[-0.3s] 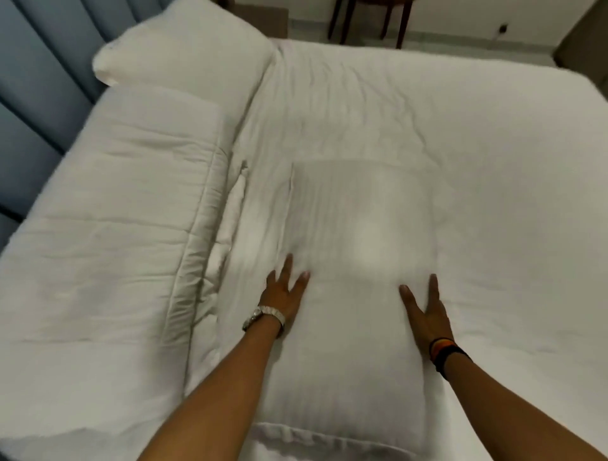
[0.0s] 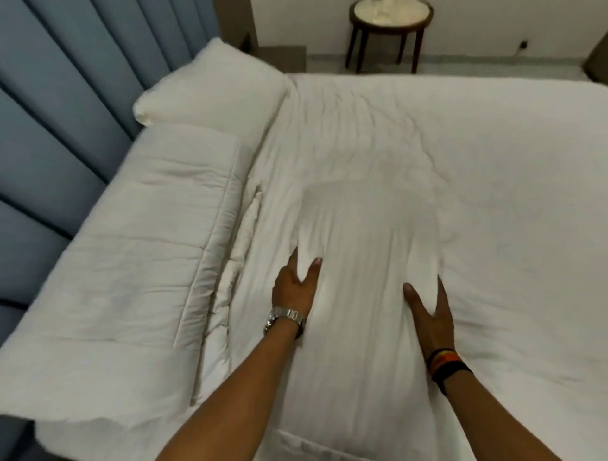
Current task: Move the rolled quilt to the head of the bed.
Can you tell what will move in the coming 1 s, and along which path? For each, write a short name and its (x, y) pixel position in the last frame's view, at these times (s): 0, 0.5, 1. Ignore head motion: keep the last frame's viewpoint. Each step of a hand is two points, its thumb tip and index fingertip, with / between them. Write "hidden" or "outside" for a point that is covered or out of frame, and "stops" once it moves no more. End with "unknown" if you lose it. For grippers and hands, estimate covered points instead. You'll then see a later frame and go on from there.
white striped pillow: (363, 309) (147, 222) (97, 244)
left hand: (321, 258)/(299, 246) (42, 129)/(43, 120) (54, 234)/(50, 213)
right hand: (409, 286)/(437, 272) (177, 195)/(244, 160) (84, 191)/(116, 156)

